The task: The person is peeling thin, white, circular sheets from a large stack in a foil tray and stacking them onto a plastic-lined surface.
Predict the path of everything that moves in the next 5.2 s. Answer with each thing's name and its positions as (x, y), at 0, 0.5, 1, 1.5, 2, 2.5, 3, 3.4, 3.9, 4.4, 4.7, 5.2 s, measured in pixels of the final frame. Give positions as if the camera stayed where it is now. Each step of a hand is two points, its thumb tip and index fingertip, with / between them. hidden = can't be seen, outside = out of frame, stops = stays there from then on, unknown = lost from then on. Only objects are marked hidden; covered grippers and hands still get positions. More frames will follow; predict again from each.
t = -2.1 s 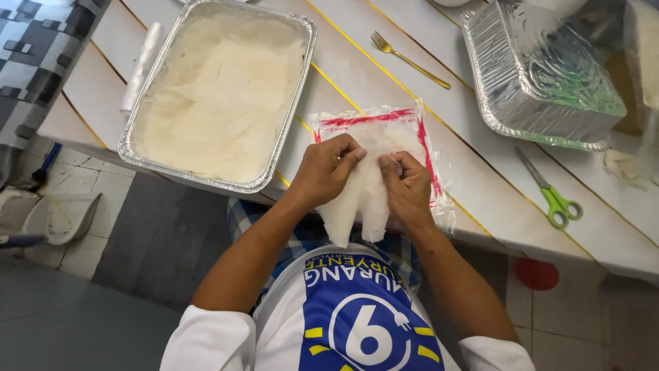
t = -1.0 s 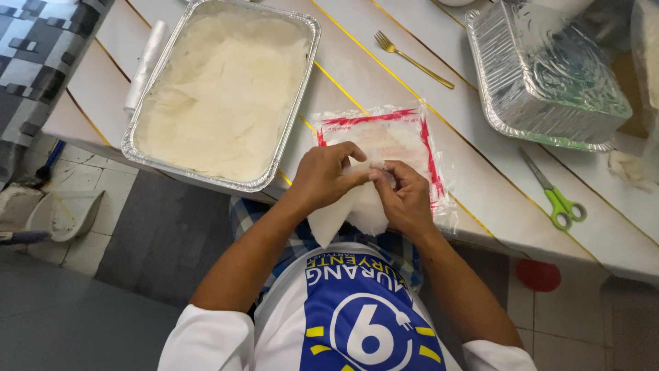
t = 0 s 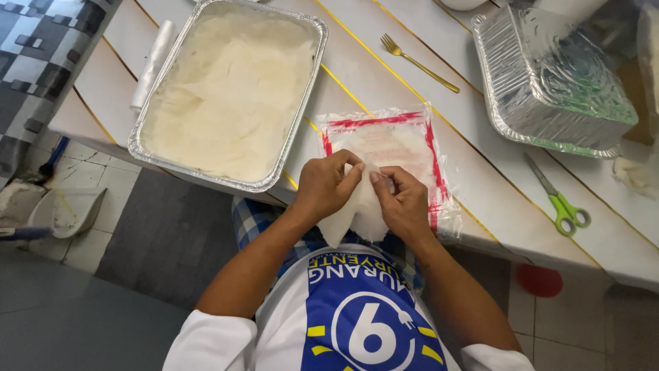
thin white round wrapper sheets: (361, 198) (362, 202) (364, 193) (359, 193) (360, 190) (360, 189) (356, 187) (354, 183) (354, 184) (353, 185) (354, 193) (357, 197)
left hand: (359, 166)/(358, 167) (360, 168)/(362, 168) (367, 167)/(359, 160) (363, 167)/(359, 174) (351, 160)/(348, 168) (348, 160)/(346, 169) (353, 162)/(349, 168) (350, 156)/(346, 165) (350, 172)/(338, 170) (349, 176)/(337, 173) (358, 180)/(349, 176) (356, 170)/(349, 177)
right hand: (374, 174)/(372, 177) (368, 175)/(369, 177) (380, 165)/(380, 171) (367, 173)/(373, 176) (375, 169)/(376, 176) (376, 168)/(377, 176) (366, 172)/(372, 173) (361, 180)/(368, 178) (365, 180)/(376, 193) (363, 181)/(371, 191) (357, 178)/(366, 176) (366, 171)/(368, 177)

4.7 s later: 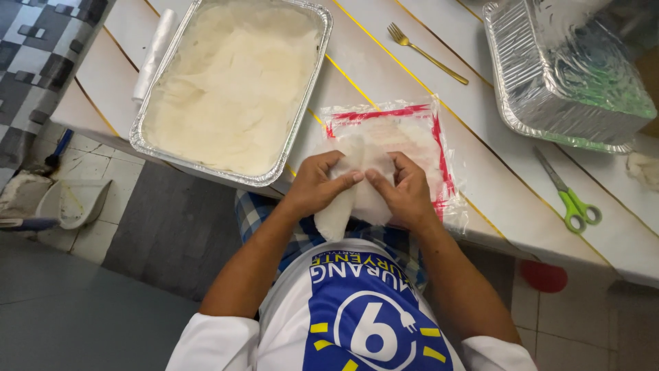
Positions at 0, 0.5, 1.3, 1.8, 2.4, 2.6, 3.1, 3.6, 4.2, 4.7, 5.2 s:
thin white round wrapper sheets: (358, 188) (361, 191) (361, 193) (360, 196) (354, 200) (353, 203) (353, 204) (352, 198) (361, 190) (364, 189) (365, 187)
left hand: (362, 174)/(353, 170) (361, 164)/(353, 171) (361, 170)/(353, 174) (361, 170)/(357, 168) (357, 170)/(352, 162) (355, 172)/(353, 168) (352, 174)/(349, 174) (348, 171)/(348, 172) (353, 163)/(352, 166) (360, 166)/(359, 170) (356, 160)/(356, 167)
right hand: (362, 172)/(371, 170) (371, 164)/(372, 171) (373, 165)/(372, 166) (370, 170)/(366, 169) (363, 173)/(361, 173) (361, 173)/(358, 173) (359, 175)/(359, 175) (362, 176)/(361, 176) (378, 161)/(373, 164) (381, 160)/(378, 163) (391, 156)/(389, 159)

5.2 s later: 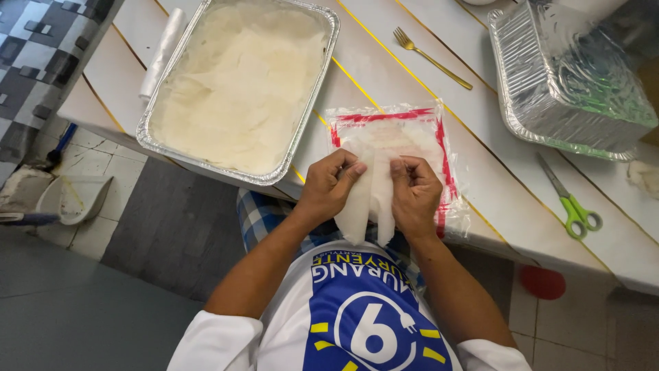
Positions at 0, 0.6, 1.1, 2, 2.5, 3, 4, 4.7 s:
thin white round wrapper sheets: (370, 189) (367, 186) (366, 186) (365, 187) (366, 191) (428, 210) (369, 194) (371, 185)
left hand: (362, 162)/(361, 168) (366, 158)/(363, 162) (360, 158)/(357, 161) (350, 160)/(349, 167) (362, 159)/(358, 165) (432, 178)/(427, 177) (375, 163)/(363, 164) (355, 153)/(355, 168)
right hand: (396, 158)/(394, 161) (379, 162)/(381, 169) (383, 163)/(382, 167) (385, 162)/(384, 169) (383, 169)/(382, 175) (451, 181)/(449, 189) (385, 161)/(383, 167) (393, 156)/(386, 168)

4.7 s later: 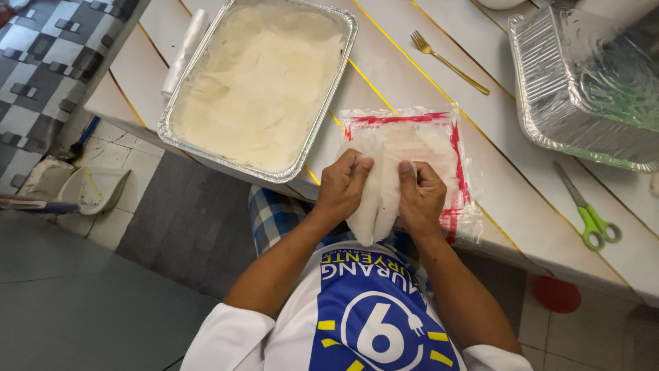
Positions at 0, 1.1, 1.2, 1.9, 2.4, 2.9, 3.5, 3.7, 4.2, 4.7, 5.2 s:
left hand: (366, 157)/(364, 172) (367, 151)/(364, 163) (366, 152)/(363, 162) (361, 152)/(361, 164) (365, 153)/(363, 165) (370, 158)/(365, 167) (364, 157)/(361, 170) (376, 165)/(367, 173) (375, 169)/(365, 176) (366, 161)/(358, 172) (368, 161)/(362, 167)
right hand: (404, 161)/(397, 174) (404, 170)/(400, 176) (400, 171)/(399, 175) (401, 170)/(398, 176) (394, 171)/(395, 170) (394, 167)/(391, 171) (396, 165)/(392, 171) (389, 168)/(391, 169) (387, 168)/(386, 175) (383, 168)/(383, 175) (384, 173)/(385, 181)

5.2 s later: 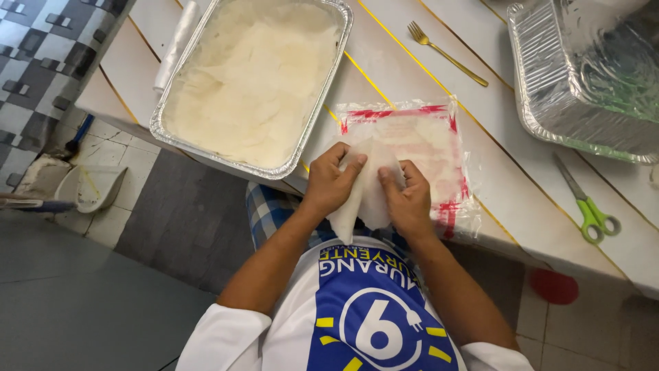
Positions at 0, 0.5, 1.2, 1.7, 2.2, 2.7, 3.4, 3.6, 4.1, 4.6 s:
thin white round wrapper sheets: (368, 182) (363, 183) (361, 178) (359, 179) (352, 181) (350, 182) (349, 182) (349, 183) (354, 189) (356, 187)
left hand: (364, 155)/(358, 162) (353, 150)/(351, 159) (356, 147)/(354, 157) (358, 156)/(352, 159) (347, 158)/(342, 164) (346, 156)/(342, 162) (338, 155)/(337, 164) (338, 156)/(337, 166) (349, 163)/(347, 171) (346, 162)/(344, 174)
right hand: (381, 168)/(382, 176) (382, 165)/(383, 176) (359, 177)/(374, 170) (356, 177)/(371, 168) (350, 176)/(359, 169) (349, 175)/(359, 169) (351, 187)/(365, 169) (353, 186)/(365, 171) (358, 181)/(369, 166) (375, 169)/(378, 172)

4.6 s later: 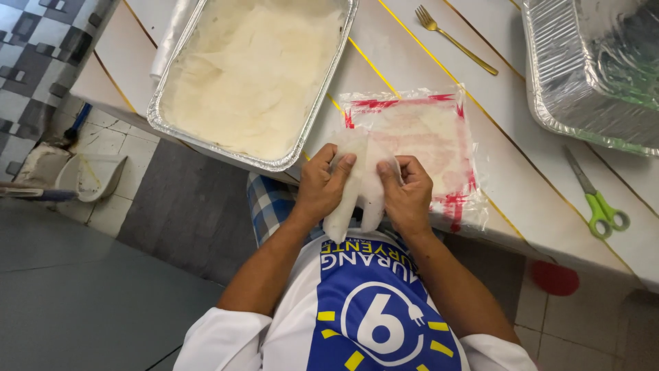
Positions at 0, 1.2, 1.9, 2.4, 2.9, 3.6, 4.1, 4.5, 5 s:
thin white round wrapper sheets: (361, 180) (440, 217) (404, 196) (370, 185) (367, 182) stops
left hand: (351, 154)/(349, 166) (454, 186)/(449, 187) (406, 157)/(408, 163) (364, 155)/(365, 166) (360, 155)/(361, 168) (357, 153)/(360, 166) (351, 145)/(352, 160) (358, 147)/(360, 162) (357, 149)/(358, 162)
right hand: (381, 161)/(384, 165) (454, 198)/(466, 193) (418, 169)/(422, 179) (378, 164)/(379, 172) (375, 163)/(373, 171) (370, 164)/(370, 174) (369, 173)/(373, 174) (376, 169)/(382, 169) (367, 174)/(375, 175)

